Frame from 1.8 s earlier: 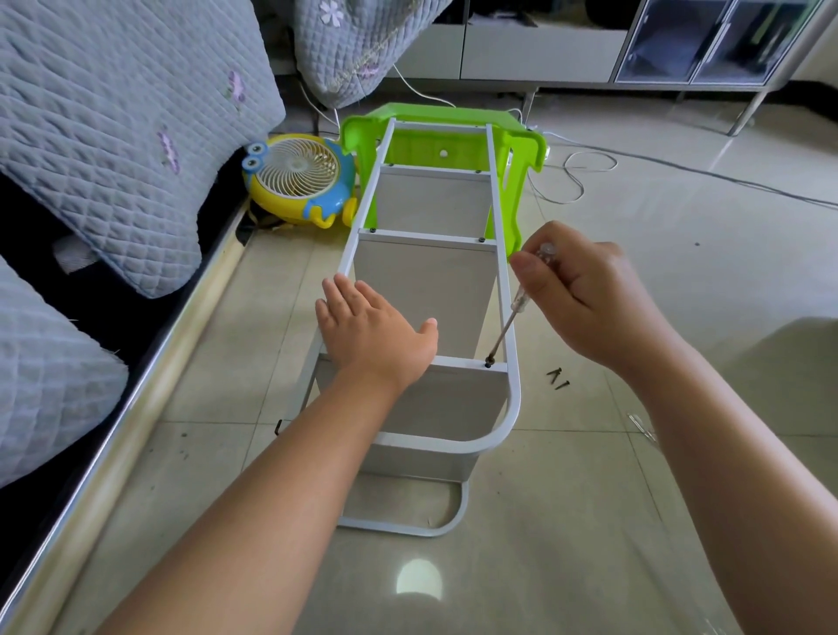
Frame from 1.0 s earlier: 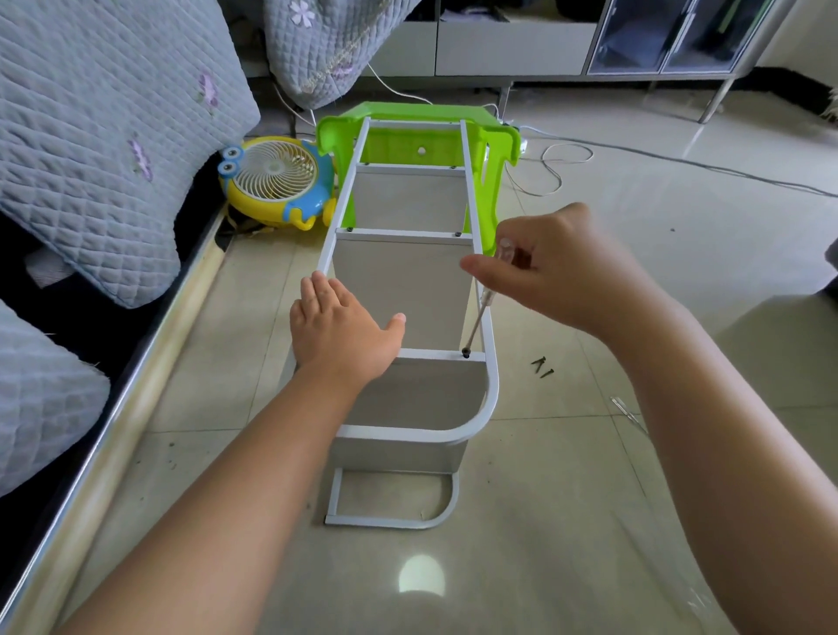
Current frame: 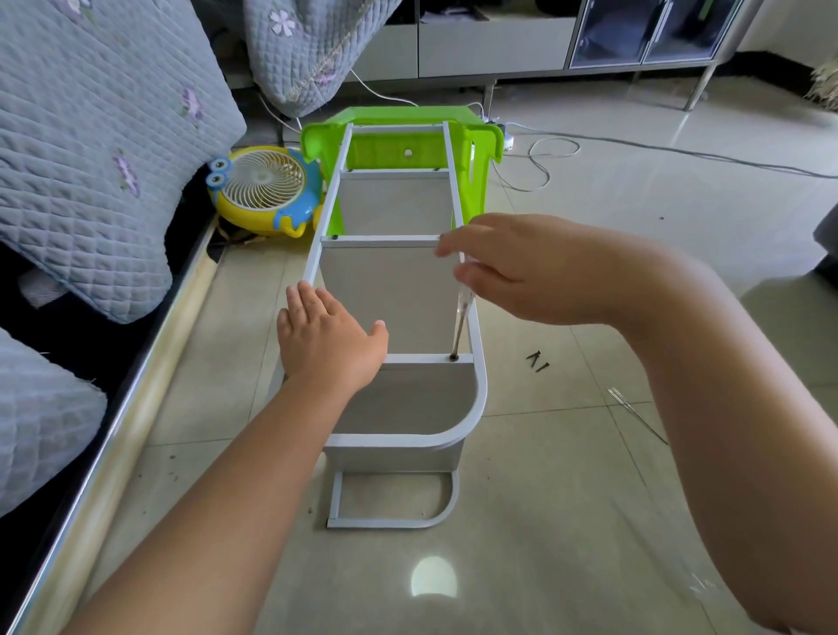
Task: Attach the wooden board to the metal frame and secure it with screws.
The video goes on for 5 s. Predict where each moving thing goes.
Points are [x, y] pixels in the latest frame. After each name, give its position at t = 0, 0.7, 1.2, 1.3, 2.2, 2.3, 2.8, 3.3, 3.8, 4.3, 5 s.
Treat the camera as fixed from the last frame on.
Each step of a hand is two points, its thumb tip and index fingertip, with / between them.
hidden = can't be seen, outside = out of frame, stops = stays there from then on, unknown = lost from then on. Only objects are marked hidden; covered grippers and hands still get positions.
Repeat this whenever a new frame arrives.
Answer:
white metal shelf rack with wooden boards: [393, 306] [392, 307] [391, 308] [389, 307] [382, 303] [381, 304] [381, 306] [376, 305] [386, 298] [395, 296] [403, 295]
clear-handled screwdriver: [465, 299] [455, 325] [459, 302] [466, 315] [456, 336] [457, 334] [456, 315] [451, 340] [573, 311] [538, 440] [540, 448]
left hand: [373, 315]/[311, 277] [375, 319]/[314, 282] [372, 324]/[315, 286] [370, 324]/[315, 285] [415, 328]/[402, 313] [419, 364]/[412, 352] [406, 353]/[401, 354] [405, 353]/[401, 357] [442, 321]/[420, 298] [488, 299]/[451, 251] [481, 284]/[471, 241]
right hand: [446, 256]/[434, 263] [444, 276]/[475, 297] [434, 266]/[486, 266] [438, 276]/[504, 273] [433, 302]/[448, 301] [435, 309]/[453, 300] [460, 281]/[483, 297] [444, 299]/[459, 312] [581, 308]/[601, 325] [549, 438]/[548, 438] [556, 378]/[554, 379]

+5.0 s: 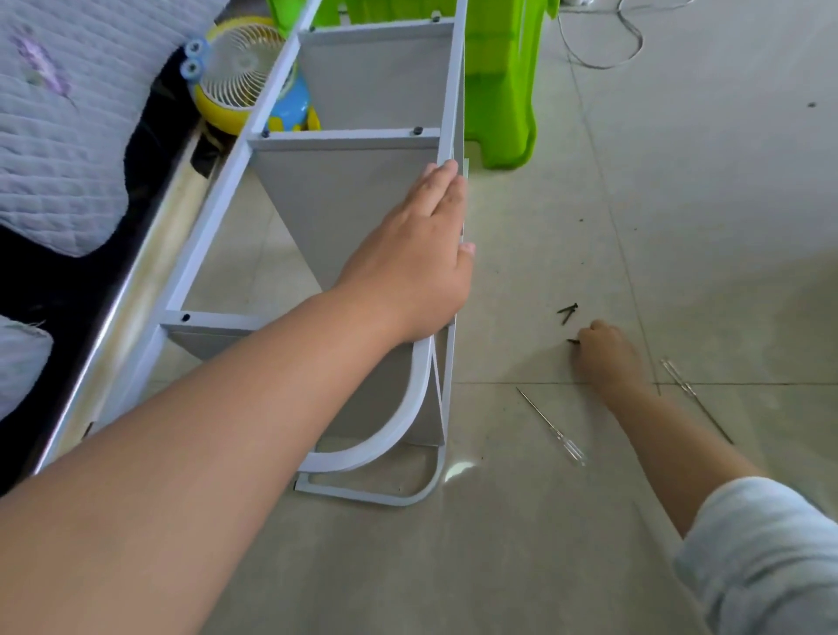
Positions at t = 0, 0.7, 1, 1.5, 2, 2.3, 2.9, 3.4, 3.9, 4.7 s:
white metal shelf rack with wooden boards: [347, 242] [332, 243] [313, 262] [280, 266] [278, 263] [273, 268] [268, 279] [235, 292] [314, 257] [320, 243]
clear-handled screwdriver: [554, 429] [554, 429] [554, 429] [554, 429] [554, 429] [554, 429] [554, 429] [554, 429] [555, 431] [547, 175]
black screw: [574, 342] [561, 220] [396, 147] [198, 305] [203, 312] [190, 326] [186, 326] [182, 325] [182, 325] [164, 323]
left hand: [463, 227]/[457, 153] [466, 219]/[452, 156] [349, 222]/[337, 159] [196, 337]/[201, 268] [179, 323]/[209, 277] [179, 325]/[204, 288] [183, 358]/[185, 326] [151, 348]/[158, 320] [363, 322]/[373, 269] [299, 224]/[291, 214]
right hand: [593, 341]/[592, 340] [584, 222]/[567, 231] [439, 142]/[405, 143] [215, 277]/[203, 268] [224, 299]/[214, 299] [204, 315]/[206, 318] [177, 320]/[146, 326] [280, 269]/[287, 265] [574, 451]/[563, 426] [550, 197]/[553, 192]

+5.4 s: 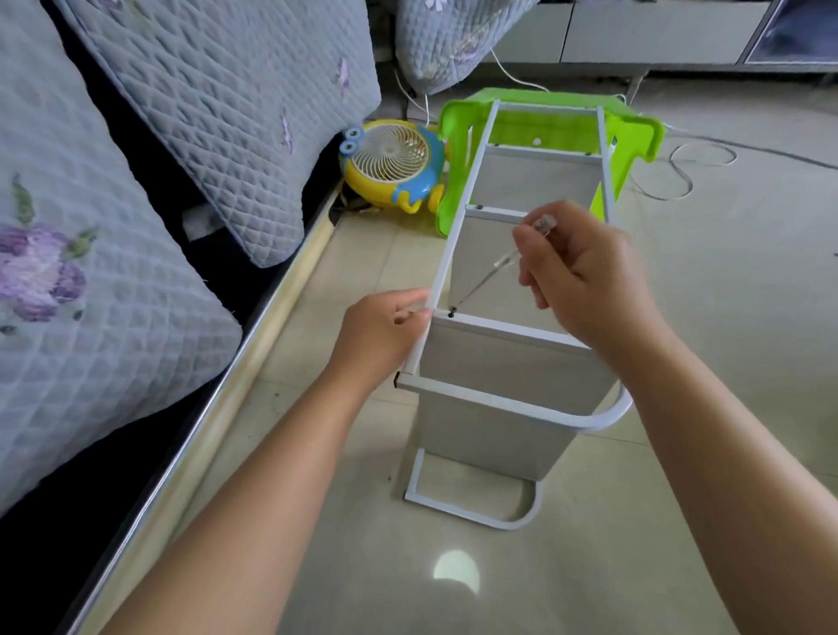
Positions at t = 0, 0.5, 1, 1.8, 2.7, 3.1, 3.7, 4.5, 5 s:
clear-handled screwdriver: [505, 262] [482, 266] [485, 266] [451, 256] [452, 259] [453, 257] [429, 255] [446, 262] [444, 264]
left hand: [424, 305]/[431, 283] [417, 305]/[416, 321] [411, 305]/[405, 337] [419, 308]/[425, 302] [416, 313]/[424, 307] [415, 310]/[423, 307] [416, 312]/[424, 308] [416, 313]/[423, 305] [413, 311]/[418, 299]
right hand: [518, 222]/[524, 243] [505, 229]/[500, 238] [500, 233]/[496, 243] [426, 238]/[437, 239] [448, 242]/[489, 235] [456, 222]/[491, 235] [421, 228]/[466, 224] [438, 238]/[466, 232] [446, 251]/[468, 247]

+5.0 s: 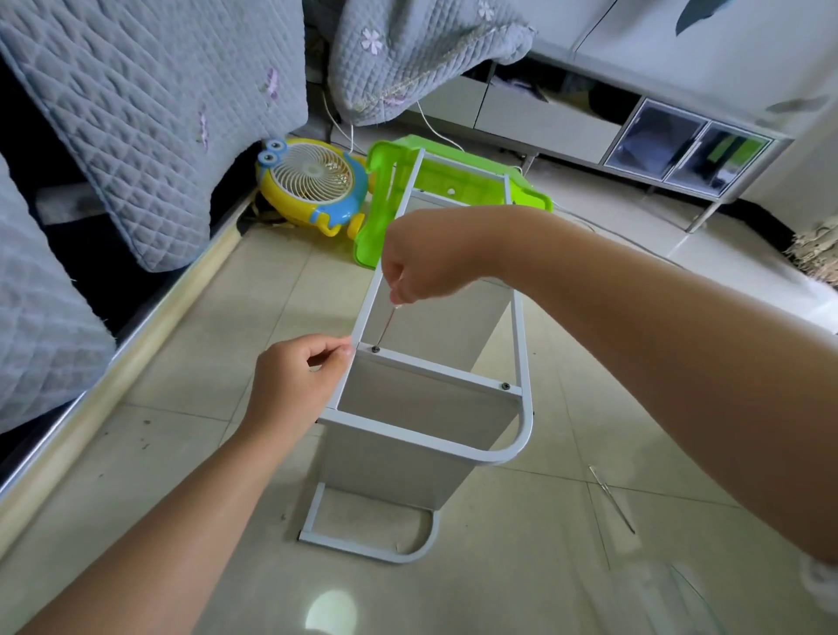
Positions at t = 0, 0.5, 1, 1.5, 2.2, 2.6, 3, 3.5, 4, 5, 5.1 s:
white metal shelf rack with wooden boards: [440, 330] [446, 329] [446, 330] [456, 328] [482, 340] [438, 329] [434, 327] [417, 342] [394, 376] [362, 408] [364, 408]
clear-handled screwdriver: [395, 306] [403, 308] [400, 300] [593, 384] [555, 522] [559, 558] stops
black screw: [376, 348] [380, 350] [382, 350] [391, 353] [403, 357] [403, 357] [403, 357] hidden hidden hidden hidden
left hand: [339, 341]/[344, 329] [346, 341]/[349, 333] [348, 342]/[353, 335] [419, 352]/[420, 320] [553, 445]/[520, 358] [553, 393]/[512, 399] [518, 390]/[515, 394] [464, 356]/[458, 366] [343, 438]/[307, 418] [227, 493]/[217, 520] [233, 471]/[228, 489]
right hand: [384, 288]/[402, 286] [389, 285]/[406, 283] [404, 278]/[417, 306] [601, 388]/[589, 383] [531, 528]/[544, 525] [436, 507]/[436, 508] [440, 523]/[432, 521] [462, 526]/[478, 514] [510, 503]/[517, 509] [495, 446]/[487, 479] [498, 435]/[484, 465]

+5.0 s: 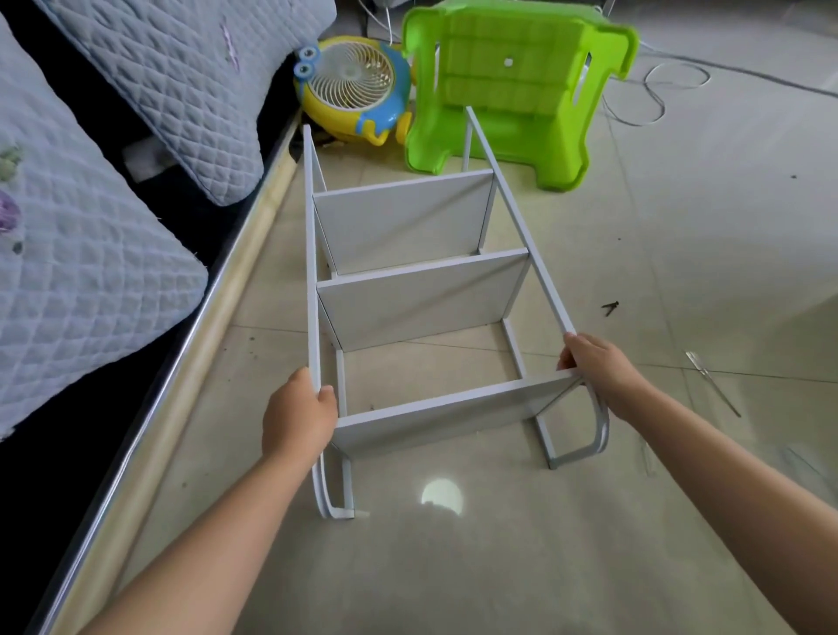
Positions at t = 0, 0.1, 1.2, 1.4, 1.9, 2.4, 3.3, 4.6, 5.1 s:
white metal shelf rack with wooden boards: [422, 304] [424, 304] [538, 251] [509, 243] [450, 245] [444, 238] [457, 244] [459, 233] [441, 227]
left hand: [315, 383]/[311, 403] [318, 366]/[316, 381] [414, 328]/[413, 339] [418, 333]/[410, 342] [310, 377]/[314, 394] [337, 295]/[338, 287] [434, 322]/[395, 324] [612, 188]/[577, 189] [567, 184]/[544, 123]
right hand: [565, 331]/[557, 363] [568, 319]/[553, 350] [633, 211]/[643, 230] [565, 208]/[555, 231] [367, 257]/[378, 245] [437, 203]/[437, 242] [528, 327]/[530, 313] [654, 355]/[644, 361] [604, 324]/[598, 311]

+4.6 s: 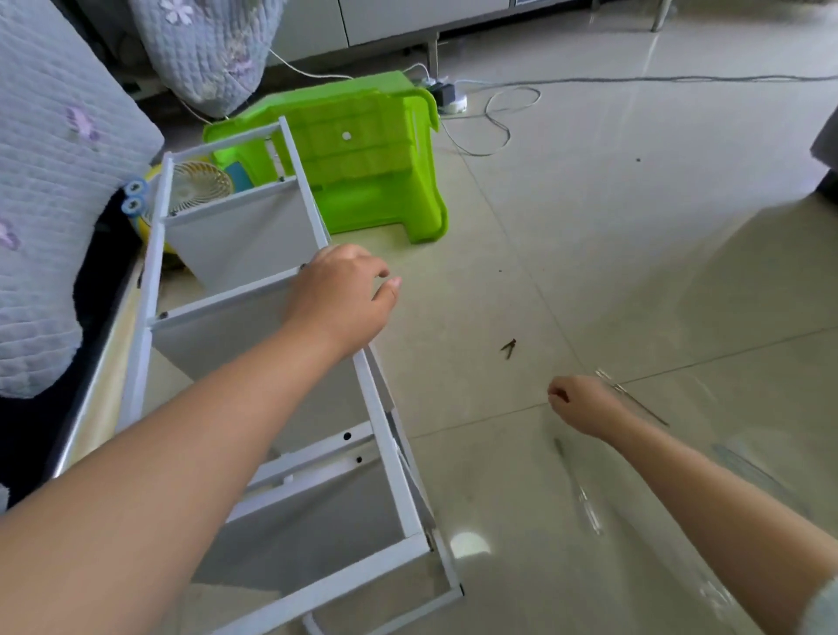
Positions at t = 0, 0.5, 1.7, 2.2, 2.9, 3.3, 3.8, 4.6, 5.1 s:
white metal shelf rack with wooden boards: [268, 367] [260, 358] [269, 369] [252, 382] [252, 376] [248, 384] [241, 393] [247, 390] [239, 398]
black screw: [511, 350] hidden [438, 309] [387, 321] [394, 375] [391, 390] [337, 455] [343, 460] [344, 473]
left hand: [403, 276]/[387, 274] [379, 270]/[333, 216] [338, 360]/[332, 360] [323, 448]/[318, 433] [318, 444]/[297, 450] [322, 441]/[294, 455] [313, 469]/[301, 469] [316, 452]/[312, 443] [303, 489]/[306, 464]
right hand: [557, 394]/[553, 401] [509, 367]/[501, 353] [441, 300]/[441, 295] [412, 322]/[359, 307] [422, 364]/[388, 385] [421, 378]/[378, 400] [349, 422]/[339, 433] [367, 447]/[360, 452] [379, 453]/[373, 467]

